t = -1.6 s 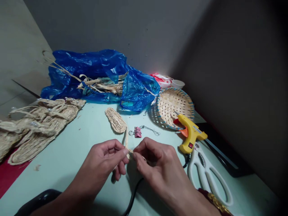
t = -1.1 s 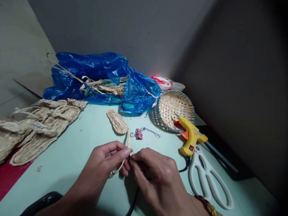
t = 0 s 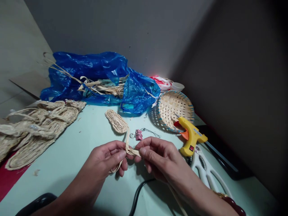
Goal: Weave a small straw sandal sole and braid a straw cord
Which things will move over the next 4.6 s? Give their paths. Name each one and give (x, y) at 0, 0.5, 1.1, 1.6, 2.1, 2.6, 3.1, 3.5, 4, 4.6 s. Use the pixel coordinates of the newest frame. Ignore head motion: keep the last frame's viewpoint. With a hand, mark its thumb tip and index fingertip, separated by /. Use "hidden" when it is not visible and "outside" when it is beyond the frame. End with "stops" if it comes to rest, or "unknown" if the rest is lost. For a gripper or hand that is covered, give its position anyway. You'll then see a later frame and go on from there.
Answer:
left hand: (129, 150)/(132, 152) (130, 150)/(132, 148) (133, 152)/(134, 152) (135, 156)/(134, 157) (135, 153)/(131, 156) (135, 152)/(131, 159) (131, 149)/(127, 157) (132, 152)/(131, 155) (133, 149)/(131, 154) (132, 151)/(128, 141)
right hand: (138, 147)/(137, 151) (137, 154)/(135, 156) (139, 153)/(139, 147) (139, 155)/(137, 154) (139, 157)/(136, 159) (137, 158)/(134, 153) (142, 156)/(137, 161) (134, 181)/(129, 185) (133, 156)/(129, 154) (132, 154)/(131, 164)

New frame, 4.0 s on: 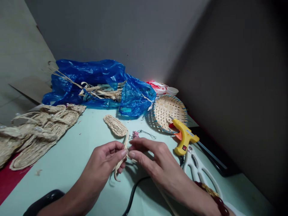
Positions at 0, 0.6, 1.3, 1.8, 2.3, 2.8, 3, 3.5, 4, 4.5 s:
left hand: (130, 149)/(128, 154) (129, 150)/(125, 142) (129, 165)/(134, 167) (128, 170)/(130, 156) (135, 148)/(132, 157) (132, 153)/(132, 154) (132, 156)/(131, 154) (132, 152)/(129, 162) (134, 153)/(131, 159) (132, 150)/(134, 156)
right hand: (129, 154)/(126, 153) (129, 153)/(128, 162) (131, 148)/(131, 157) (129, 149)/(132, 157) (130, 149)/(130, 160) (133, 155)/(129, 161) (133, 158)/(129, 162) (135, 157)/(134, 165) (130, 165)/(126, 172) (130, 164)/(125, 172)

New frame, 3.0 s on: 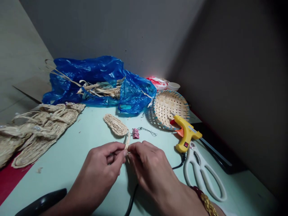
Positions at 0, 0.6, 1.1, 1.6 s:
left hand: (130, 153)/(130, 151) (130, 150)/(127, 159) (132, 151)/(129, 157) (130, 148)/(132, 153)
right hand: (132, 156)/(127, 159) (133, 155)/(133, 163) (127, 163)/(124, 169) (127, 161)/(123, 169)

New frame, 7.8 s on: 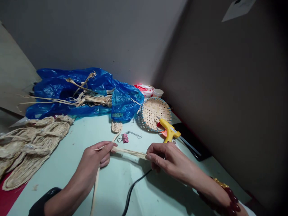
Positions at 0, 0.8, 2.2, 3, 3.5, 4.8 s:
flat straw strip: (130, 153) (119, 148) (117, 147) (113, 146) (113, 146) (117, 149)
left hand: (117, 142)/(117, 148) (118, 145)/(117, 144) (123, 151)/(120, 144) (122, 151)/(124, 144) (122, 153)/(123, 144) (125, 148)/(121, 149)
right hand: (148, 156)/(152, 166) (127, 154)/(129, 161) (123, 154)/(125, 162) (125, 154)/(120, 155) (122, 154)/(120, 157) (153, 118)/(150, 119)

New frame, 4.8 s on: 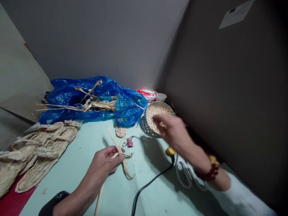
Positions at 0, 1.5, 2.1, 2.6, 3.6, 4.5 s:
small woven straw sole with braided cord: (122, 141) (126, 142) (127, 145) (127, 144) (127, 142) (127, 141)
flat straw strip: (122, 154) (128, 154) (128, 155) (130, 153) (130, 153) hidden
right hand: (156, 121)/(153, 123) (133, 151)/(133, 156) (131, 154)/(131, 162) (133, 150)/(128, 156) (135, 149)/(135, 157) (132, 155)/(130, 160)

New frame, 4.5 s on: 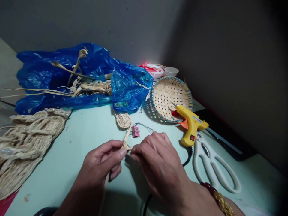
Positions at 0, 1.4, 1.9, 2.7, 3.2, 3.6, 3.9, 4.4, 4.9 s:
small woven straw sole with braided cord: (128, 134) (131, 138) (131, 140) (134, 142) (133, 142) (133, 142) (131, 142) (131, 142) (129, 145)
left hand: (131, 147)/(127, 148) (129, 149)/(128, 159) (133, 155)/(130, 160) (128, 158)/(126, 160) (129, 165)/(123, 166) (129, 165)/(127, 171) (127, 179)/(138, 165) (127, 181)/(136, 163) (139, 157)/(137, 170)
right hand: (136, 153)/(133, 158) (136, 153)/(137, 164) (137, 158)/(135, 165) (137, 159)/(142, 169) (135, 163)/(144, 175) (136, 160)/(143, 173) (137, 156)/(137, 167) (136, 153)/(134, 164) (135, 156)/(135, 169)

